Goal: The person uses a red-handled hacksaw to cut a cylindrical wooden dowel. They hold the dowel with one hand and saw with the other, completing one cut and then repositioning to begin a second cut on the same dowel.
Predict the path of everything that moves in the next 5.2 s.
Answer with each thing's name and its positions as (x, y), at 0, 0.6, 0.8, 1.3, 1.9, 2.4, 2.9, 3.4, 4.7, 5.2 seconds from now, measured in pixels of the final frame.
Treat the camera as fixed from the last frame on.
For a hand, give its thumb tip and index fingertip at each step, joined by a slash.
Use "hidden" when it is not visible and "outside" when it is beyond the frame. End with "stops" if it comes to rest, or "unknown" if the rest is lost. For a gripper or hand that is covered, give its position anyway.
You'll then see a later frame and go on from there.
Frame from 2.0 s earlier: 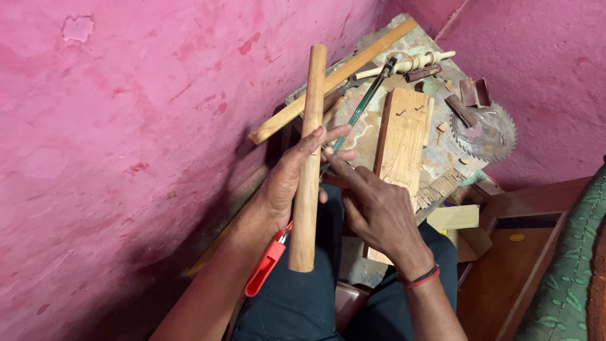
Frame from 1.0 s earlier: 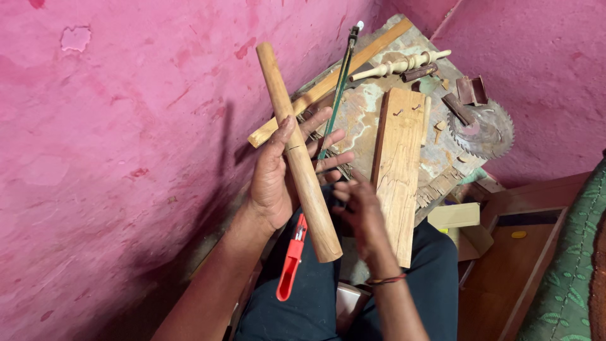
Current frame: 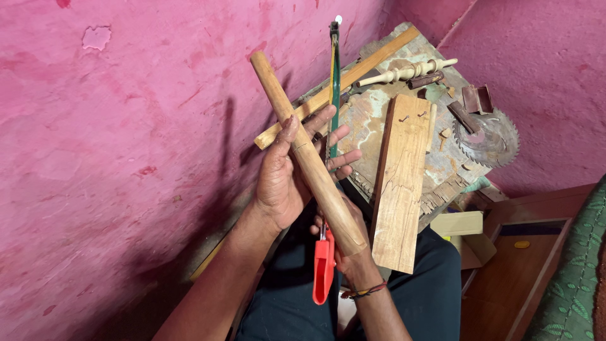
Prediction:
cylindrical wooden dowel: (307, 153) (308, 147) (300, 143) (302, 145) (306, 148) (304, 162) (302, 161) (306, 144) (316, 143) (317, 139)
hacksaw with red handle and green frame: (333, 150) (383, 145) (405, 145) (429, 148) (396, 151) (408, 154) (410, 144) (512, 137) (388, 138) (390, 124)
left hand: (286, 120)/(331, 111) (301, 124)/(333, 114) (296, 119)/(324, 109) (320, 140)/(332, 142) (335, 158)/(331, 147) (334, 161)/(327, 150) (321, 148)/(322, 144) (315, 151)/(307, 136) (320, 144)/(312, 136) (322, 140)/(310, 129)
right hand: (334, 193)/(318, 190) (368, 185)/(369, 173) (386, 180)/(387, 175) (410, 183)/(412, 170) (399, 189)/(394, 169) (506, 253)/(428, 195) (448, 239)/(426, 194) (515, 260)/(512, 200) (382, 268)/(399, 202) (381, 246)/(396, 184)

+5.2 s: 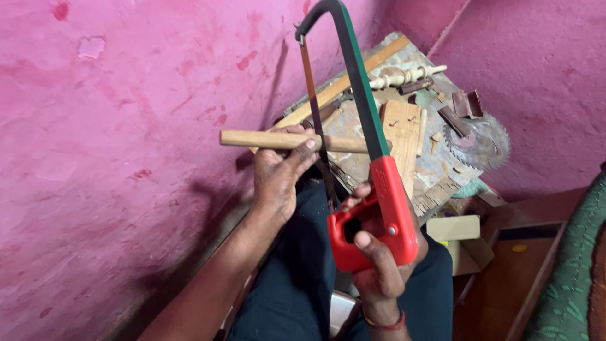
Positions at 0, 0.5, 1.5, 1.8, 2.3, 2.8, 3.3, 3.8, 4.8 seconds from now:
cylindrical wooden dowel: (307, 142) (322, 133) (320, 135) (316, 133) (319, 133) (320, 135) (323, 137) stops
hacksaw with red handle and green frame: (371, 125) (366, 117) (380, 126) (381, 123) (406, 123) (551, 133) (471, 122) (407, 118) (396, 113)
left hand: (311, 143)/(300, 133) (321, 133)/(311, 123) (325, 132)/(314, 123) (322, 129)/(312, 121) (335, 134)/(320, 123) (326, 132)/(316, 125) (329, 137)/(318, 126) stops
right hand: (364, 242)/(380, 183) (351, 217)/(376, 164) (361, 232)/(387, 180) (365, 230)/(386, 178) (401, 231)/(409, 178) (515, 236)/(519, 192) (437, 232)/(462, 182) (383, 228)/(409, 173) (384, 222)/(401, 169)

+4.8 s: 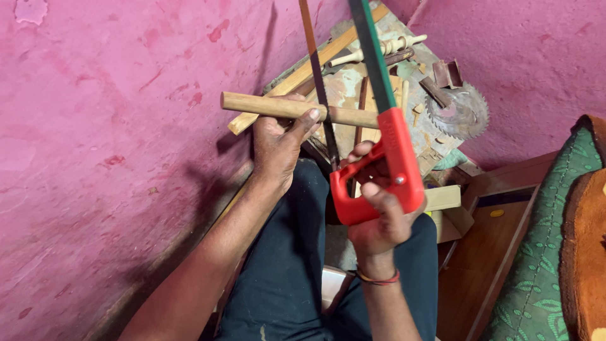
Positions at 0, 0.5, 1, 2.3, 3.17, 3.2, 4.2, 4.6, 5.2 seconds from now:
cylindrical wooden dowel: (311, 112) (317, 116) (336, 127) (324, 123) (320, 120) (318, 120) (330, 123) (325, 123) (265, 197)
hacksaw with red handle and green frame: (380, 81) (390, 87) (414, 76) (391, 81) (389, 86) (386, 85) (402, 73) (412, 77) (322, 208)
left hand: (315, 113)/(302, 101) (322, 115)/(311, 104) (344, 134)/(337, 115) (334, 125)/(326, 114) (331, 123)/(319, 110) (328, 121)/(318, 110) (340, 127)/(327, 114) (339, 130)/(323, 97) (275, 201)/(259, 186)
right hand: (372, 193)/(387, 139) (373, 198)/(390, 144) (398, 181)/(413, 133) (371, 185)/(389, 137) (370, 191)/(391, 140) (368, 192)/(389, 140) (375, 179)/(397, 131) (376, 197)/(403, 142) (309, 318)/(342, 242)

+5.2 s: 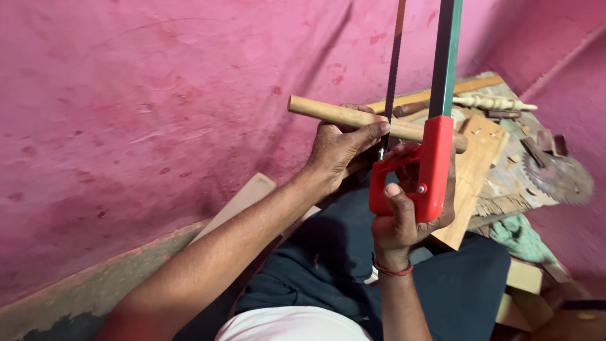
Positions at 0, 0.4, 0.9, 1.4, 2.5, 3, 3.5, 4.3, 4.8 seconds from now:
cylindrical wooden dowel: (377, 124) (355, 95) (338, 91) (346, 101) (363, 117) (365, 120) (366, 108) (396, 72) (395, 57)
hacksaw with red handle and green frame: (442, 88) (424, 105) (426, 86) (422, 97) (443, 99) (443, 91) (446, 78) (509, 18) (513, 25)
left hand: (384, 126)/(375, 117) (360, 97)/(353, 84) (350, 98)/(344, 82) (354, 109)/(347, 101) (370, 125)/(362, 115) (372, 127)/(365, 115) (372, 114)/(365, 104) (400, 83)/(395, 63) (401, 63)/(394, 47)
right hand: (393, 184)/(438, 139) (378, 220)/(418, 163) (396, 198)/(409, 143) (408, 185)/(416, 146) (427, 174)/(429, 139) (424, 171)/(425, 138) (426, 157)/(422, 127) (443, 140)/(465, 88) (442, 158)/(469, 99)

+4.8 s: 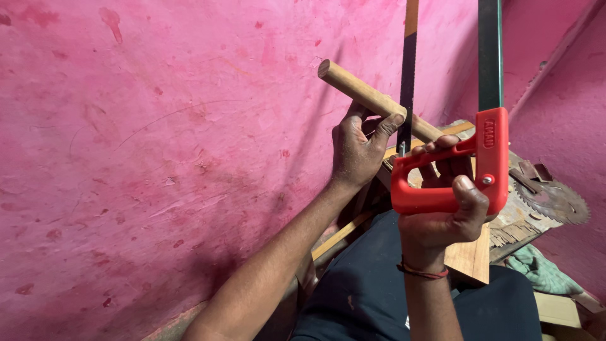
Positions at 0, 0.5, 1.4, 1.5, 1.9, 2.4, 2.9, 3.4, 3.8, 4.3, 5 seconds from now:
cylindrical wooden dowel: (394, 112) (396, 115) (361, 101) (349, 94) (346, 85) (355, 93) (369, 97) (374, 100) (382, 100) (391, 100) (386, 91)
hacksaw with red handle and green frame: (490, 76) (494, 75) (590, 81) outside outside (543, 78) (485, 82) (490, 76) (488, 67) (504, 54) (499, 44)
left hand: (402, 115)/(391, 104) (405, 120)/(396, 107) (374, 105)/(365, 97) (362, 99)/(353, 92) (358, 90)/(348, 82) (361, 98)/(351, 84) (373, 100)/(365, 91) (380, 105)/(370, 94) (389, 108)/(381, 99) (397, 109)/(387, 97) (393, 101)/(383, 89)
right hand: (463, 185)/(470, 134) (467, 180)/(467, 133) (544, 187)/(565, 139) (592, 201)/(598, 152) outside (510, 194)/(518, 136) (460, 200)/(460, 145) (460, 194)/(463, 137) (452, 185)/(459, 129) (463, 173)/(468, 121) (458, 172)/(457, 118)

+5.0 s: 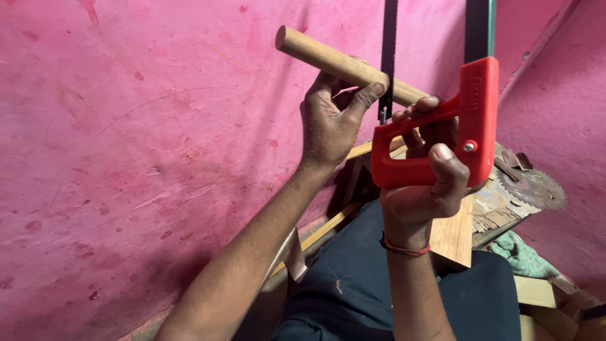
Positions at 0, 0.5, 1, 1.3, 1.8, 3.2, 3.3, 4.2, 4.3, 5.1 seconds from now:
cylindrical wooden dowel: (372, 78) (363, 70) (342, 57) (352, 60) (354, 63) (369, 65) (366, 66) (362, 60) (362, 61) (372, 66)
hacksaw with red handle and green frame: (480, 28) (464, 27) (437, 12) (453, 12) (457, 6) (488, 10) (480, 10) (476, 4) (479, 5) outside
left hand: (378, 88)/(369, 75) (370, 77)/(358, 66) (351, 61)/(342, 51) (360, 65)/(350, 55) (362, 69)/(353, 60) (378, 70)/(369, 64) (377, 71)/(371, 65) (372, 66)/(359, 55) (374, 63)/(364, 55) (385, 74)/(375, 69)
right hand: (440, 156)/(440, 104) (427, 152)/(437, 93) (406, 144)/(414, 85) (418, 146)/(427, 83) (420, 135)/(434, 74) (438, 154)/(445, 90) (436, 153)/(446, 88) (432, 156)/(441, 90) (433, 154)/(445, 89) (442, 131)/(452, 71)

